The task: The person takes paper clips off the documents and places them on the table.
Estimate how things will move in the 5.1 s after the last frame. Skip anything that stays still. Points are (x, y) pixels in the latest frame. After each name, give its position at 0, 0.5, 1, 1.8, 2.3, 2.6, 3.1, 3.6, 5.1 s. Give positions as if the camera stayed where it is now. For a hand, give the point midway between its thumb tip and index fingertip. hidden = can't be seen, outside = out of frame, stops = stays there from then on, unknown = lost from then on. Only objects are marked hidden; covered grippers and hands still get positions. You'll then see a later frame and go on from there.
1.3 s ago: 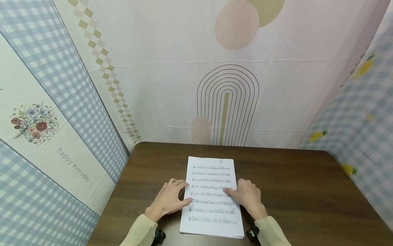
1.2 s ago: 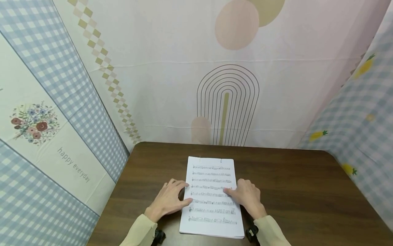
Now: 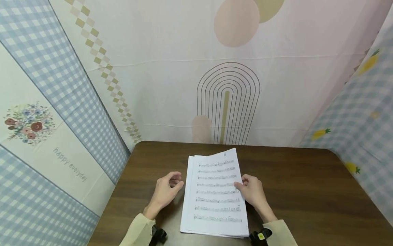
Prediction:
sheet music packet: (218, 191) (216, 191) (213, 199) (210, 211) (211, 216) (211, 217) (213, 218) (213, 219) (205, 216)
blue paper clip: (225, 154) (224, 150) (221, 155) (224, 166) (227, 173) (228, 174) (231, 175) (234, 175) (247, 190)
yellow paper clip: hidden hidden (196, 157) (198, 164) (200, 170) hidden hidden hidden (197, 170)
left hand: (183, 178) (185, 171) (193, 181) (191, 190) (192, 196) (193, 198) (195, 198) (196, 199) (188, 196)
right hand: (238, 183) (237, 185) (235, 192) (234, 177) (228, 171) (228, 174) (229, 175) (234, 174) (248, 189)

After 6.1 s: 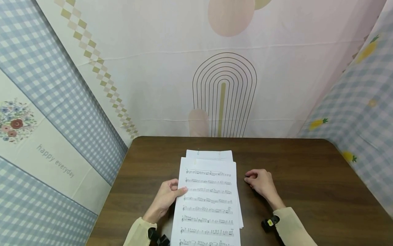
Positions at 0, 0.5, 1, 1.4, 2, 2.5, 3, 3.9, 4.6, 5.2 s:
sheet music packet: (208, 205) (208, 206) (209, 207) (210, 209) (212, 210) (214, 210) (212, 214) stops
yellow paper clip: (197, 161) (198, 161) (199, 162) (201, 163) (202, 165) (203, 167) (202, 169) (205, 169) (206, 168) (208, 166)
left hand: (189, 186) (189, 186) (191, 188) (193, 190) (194, 191) (195, 193) (193, 197) stops
right hand: (247, 178) (246, 175) (243, 164) (228, 160) (209, 165) (203, 167) (202, 169) (204, 170) (206, 170) (209, 167)

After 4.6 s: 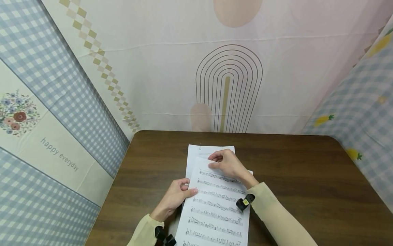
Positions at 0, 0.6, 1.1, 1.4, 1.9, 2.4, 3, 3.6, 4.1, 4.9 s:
sheet music packet: (217, 206) (217, 207) (211, 206) (204, 202) (185, 195) (165, 185) (155, 178) stops
yellow paper clip: (210, 162) (212, 160) (224, 155) (236, 158) (250, 167) (252, 172) (252, 172) (252, 173) hidden hidden
left hand: (199, 190) (200, 190) (193, 188) (186, 185) (168, 177) (151, 168) (142, 162) stops
right hand: (210, 164) (214, 160) (225, 155) (237, 157) (250, 167) (252, 172) (253, 171) (253, 170) (249, 169) (236, 171)

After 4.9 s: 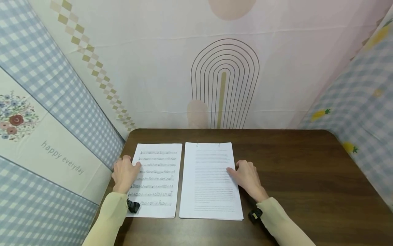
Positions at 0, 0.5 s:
left hand: (136, 160) (153, 164)

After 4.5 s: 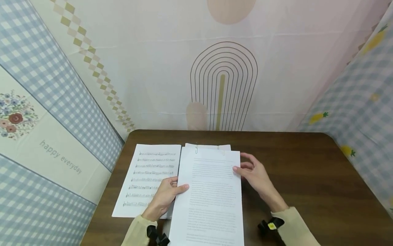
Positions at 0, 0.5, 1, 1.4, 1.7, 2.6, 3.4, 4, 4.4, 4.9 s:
pink paper clip: (223, 154) (227, 156) (227, 156) (228, 157) (229, 158) (233, 159) (244, 158) (253, 167) (252, 169) (250, 169)
green paper clip: (196, 151) (199, 154) (200, 154) (202, 154) (203, 155) (205, 157) (204, 158) stops
left hand: (190, 183) (192, 187) (193, 187) (194, 186) (194, 187) (195, 189) stops
right hand: (237, 160) (228, 157) (227, 157) (229, 158) (230, 158) (234, 159) (245, 157) (254, 166) (253, 169) (253, 170)

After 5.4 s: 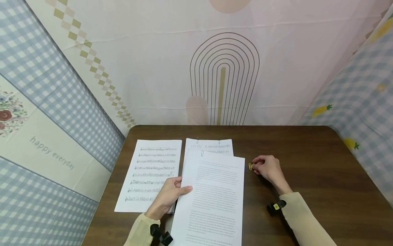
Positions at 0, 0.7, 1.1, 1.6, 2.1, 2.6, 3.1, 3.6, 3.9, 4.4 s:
green paper clip: (202, 153) (201, 153) (202, 154) (204, 154) (208, 155) (210, 157) stops
left hand: (194, 185) (194, 185) (195, 186) (195, 187) (197, 188) (198, 189) stops
right hand: (254, 165) (254, 165) (256, 160) (248, 149) (222, 152) (211, 156) (208, 159) (210, 160) stops

